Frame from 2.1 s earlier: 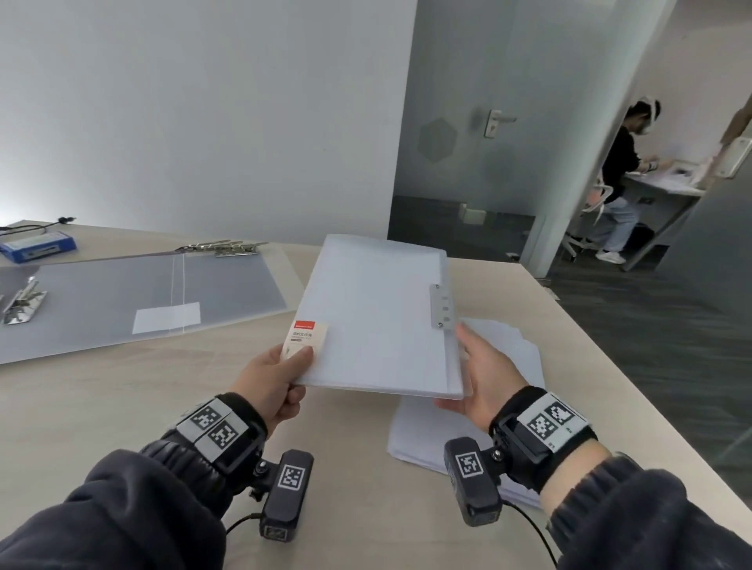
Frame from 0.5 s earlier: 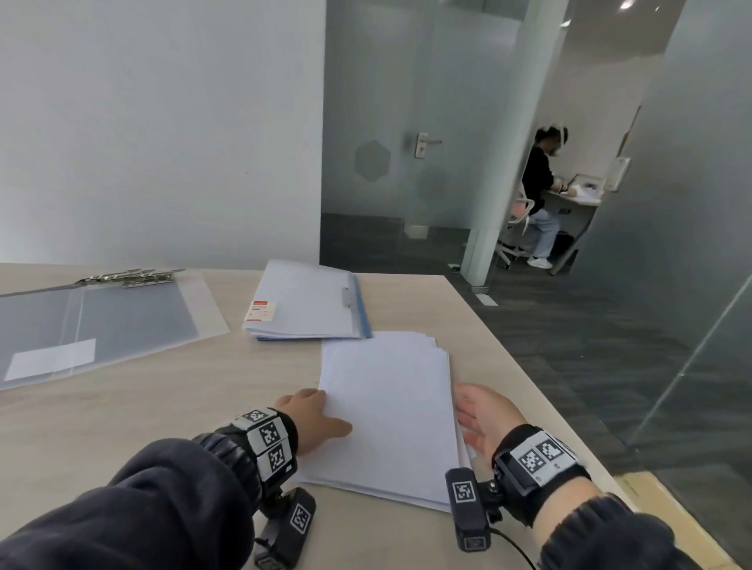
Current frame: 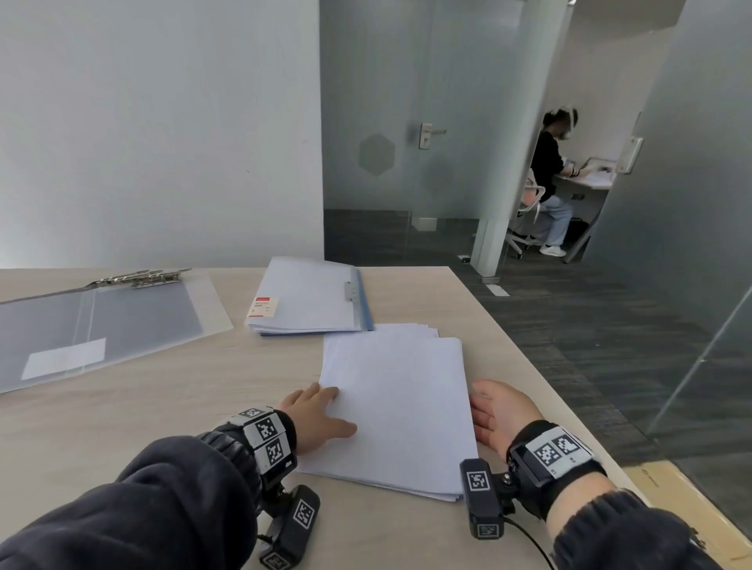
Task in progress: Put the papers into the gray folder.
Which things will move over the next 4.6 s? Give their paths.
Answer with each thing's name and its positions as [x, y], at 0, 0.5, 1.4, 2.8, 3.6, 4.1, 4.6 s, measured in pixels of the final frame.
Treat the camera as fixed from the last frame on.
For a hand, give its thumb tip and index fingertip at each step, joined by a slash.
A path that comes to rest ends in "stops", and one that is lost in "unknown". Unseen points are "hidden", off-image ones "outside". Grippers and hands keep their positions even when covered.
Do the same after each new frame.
stack of white paper: [395, 409] [401, 408] [409, 420] [413, 345] [414, 342] [404, 342] [404, 346]
left hand: [354, 424]/[333, 387] [358, 424]/[331, 384] [362, 437]/[348, 402] [347, 316]/[345, 292] [356, 364]/[358, 354] [350, 366]/[349, 338] [341, 376]/[347, 363]
right hand: [472, 391]/[466, 390] [470, 399]/[462, 404] [469, 407]/[464, 400] [468, 338]/[462, 322] [439, 374]/[436, 365] [439, 376]/[432, 364] [422, 390]/[426, 383]

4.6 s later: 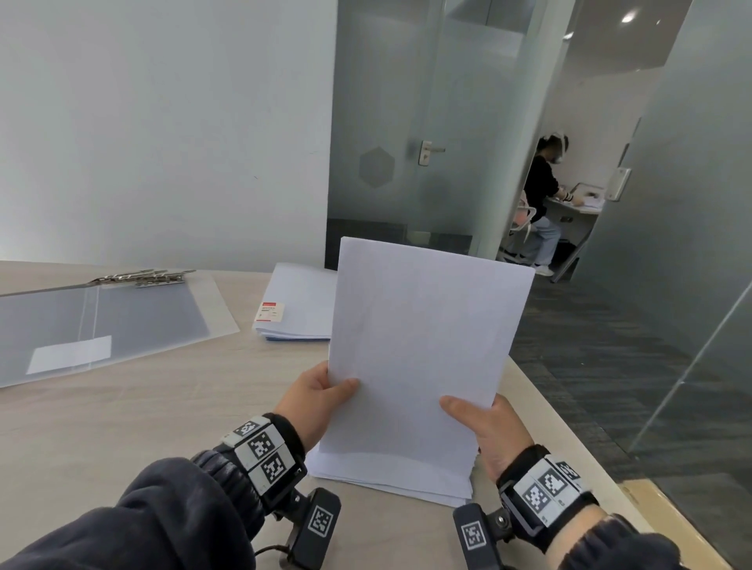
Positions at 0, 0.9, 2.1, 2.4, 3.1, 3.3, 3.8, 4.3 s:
stack of white paper: [421, 355] [255, 313] [78, 400] outside outside outside outside outside
translucent folder with metal clips: [89, 326] [80, 321] outside outside [97, 404] [98, 406] [101, 406] [88, 415]
left hand: [353, 382]/[359, 369] [115, 362]/[102, 349] outside outside outside outside stops
right hand: [434, 397]/[435, 391] [327, 364]/[317, 358] [210, 414]/[202, 411] [137, 446]/[135, 442] [74, 473]/[76, 469] [73, 469]/[68, 471] [37, 484]/[56, 474] [107, 465]/[96, 438]

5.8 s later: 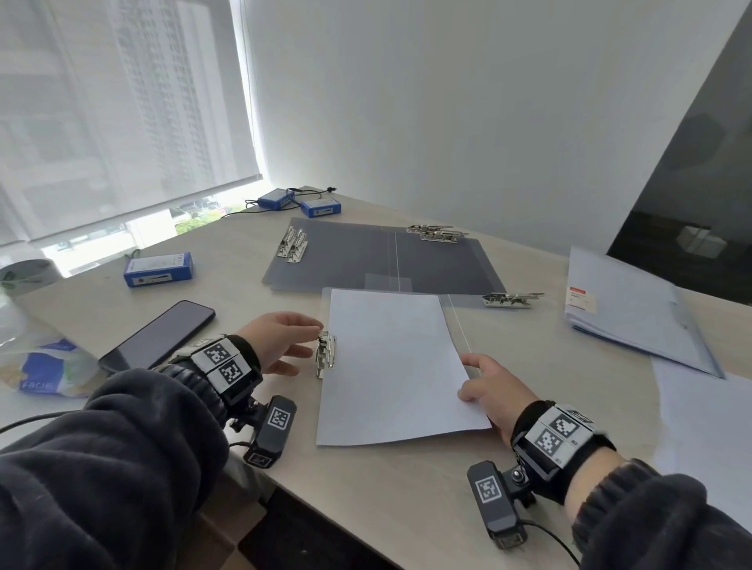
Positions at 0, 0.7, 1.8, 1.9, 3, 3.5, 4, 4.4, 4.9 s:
stack of white paper: [395, 364] [394, 365] [342, 309] stops
translucent folder with metal clips: [468, 350] [466, 352] [400, 332] stops
stack of white paper: [707, 423] [707, 423] [707, 423] [707, 423] outside outside outside outside outside
left hand: [318, 332]/[322, 329] [323, 376]/[319, 341] [457, 352]/[461, 354] [527, 373]/[535, 379] outside/[736, 476] outside outside/[725, 459] outside [713, 451]/[695, 443]
right hand: [462, 399]/[455, 364] [458, 397]/[453, 362] [545, 408]/[528, 407] [605, 421]/[586, 416] outside outside outside outside outside

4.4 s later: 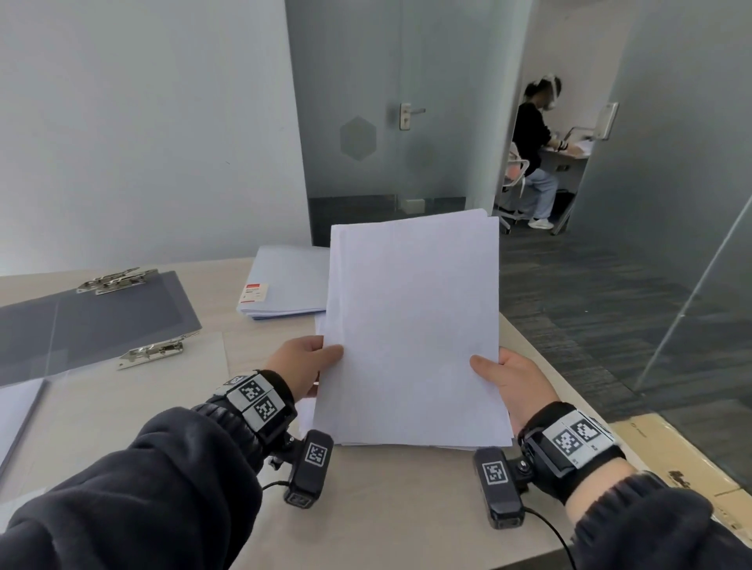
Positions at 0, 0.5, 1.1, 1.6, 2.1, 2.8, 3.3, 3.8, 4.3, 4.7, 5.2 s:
stack of white paper: [414, 335] [430, 335] [412, 311] [414, 311] [415, 291] [347, 325] [164, 441] [134, 448] [138, 436] [136, 433] [131, 429]
left hand: [339, 349]/[345, 352] [321, 371]/[319, 370] [346, 334]/[347, 314] [354, 332]/[358, 308] [350, 319]/[349, 296] [290, 354]/[291, 342] [51, 475]/[79, 453] [23, 482]/[42, 461] [29, 469]/[48, 442] [33, 468]/[47, 440] [53, 435]/[42, 434]
right hand: [471, 362]/[464, 359] [480, 360]/[468, 359] [452, 343]/[448, 333] [448, 341]/[443, 326] [439, 327]/[436, 318] [387, 338]/[379, 333] [236, 411]/[224, 408] [211, 407]/[200, 394] [210, 401]/[205, 367] [211, 397]/[206, 362] [213, 394]/[213, 366]

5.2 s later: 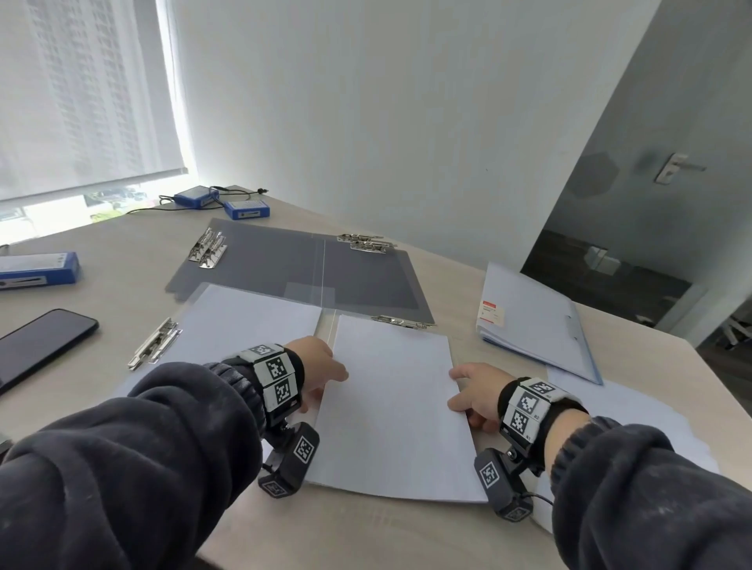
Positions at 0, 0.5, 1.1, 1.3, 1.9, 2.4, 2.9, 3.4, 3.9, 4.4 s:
translucent folder with metal clips: [324, 331] [324, 331] [324, 331] [324, 331] [324, 331] [324, 331] [324, 331] [324, 331] [324, 331] [311, 358]
left hand: [343, 375]/[334, 367] [340, 381]/[329, 366] [392, 388]/[375, 342] [391, 389]/[372, 345] [388, 386]/[371, 339] [387, 382]/[376, 332] [386, 385]/[373, 336] [397, 394]/[378, 354] [390, 490]/[376, 400] [389, 460]/[369, 402]
right hand: [452, 404]/[449, 372] [452, 401]/[448, 370] [440, 372]/[448, 360] [426, 328]/[429, 328] [392, 328]/[385, 293] [385, 342]/[372, 309] [396, 331]/[390, 310] [479, 384]/[467, 374] [483, 424]/[473, 413] [460, 456]/[451, 448]

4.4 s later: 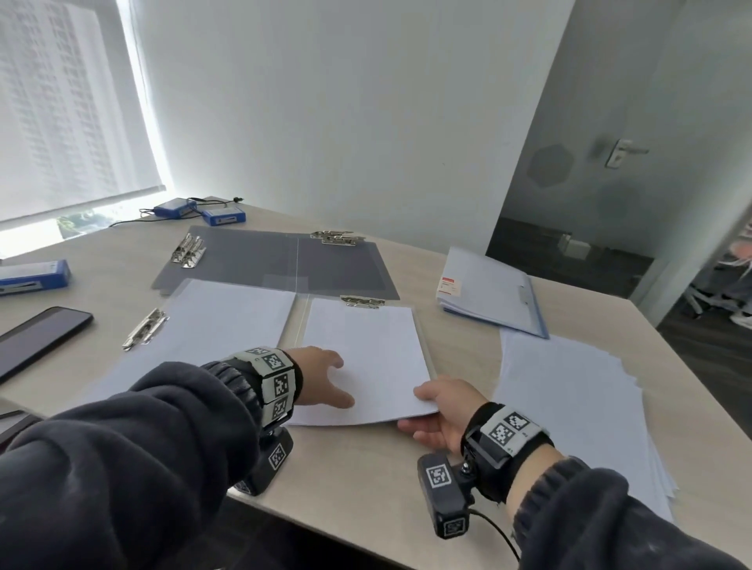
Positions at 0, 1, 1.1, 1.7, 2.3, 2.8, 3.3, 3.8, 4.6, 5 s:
stack of white paper: [206, 335] [326, 276] [338, 269] hidden hidden hidden hidden hidden hidden hidden
translucent folder with metal clips: [291, 341] [409, 292] [423, 296] [508, 297] [501, 271] [494, 279] stops
stack of white paper: [360, 357] [484, 307] [494, 316] hidden hidden hidden hidden hidden hidden hidden
stack of white paper: [576, 405] [576, 405] [576, 405] [576, 405] [576, 405] [576, 405] [576, 405] [625, 421] [656, 425] [667, 427]
left hand: [355, 400]/[338, 361] [379, 321]/[379, 330] [396, 320]/[396, 330] [470, 329]/[459, 295] [460, 278]/[443, 267] [456, 284]/[435, 272] [504, 369]/[486, 353] [539, 405]/[519, 374] [548, 416]/[537, 391] [554, 421]/[535, 393]
right hand: [415, 393]/[409, 389] [540, 372]/[532, 345] [547, 373]/[540, 353] [546, 345]/[540, 331] [542, 306]/[536, 302] [555, 326]/[554, 322] [651, 401]/[641, 407] [687, 443]/[680, 440] [683, 470]/[677, 459] [703, 480]/[690, 469]

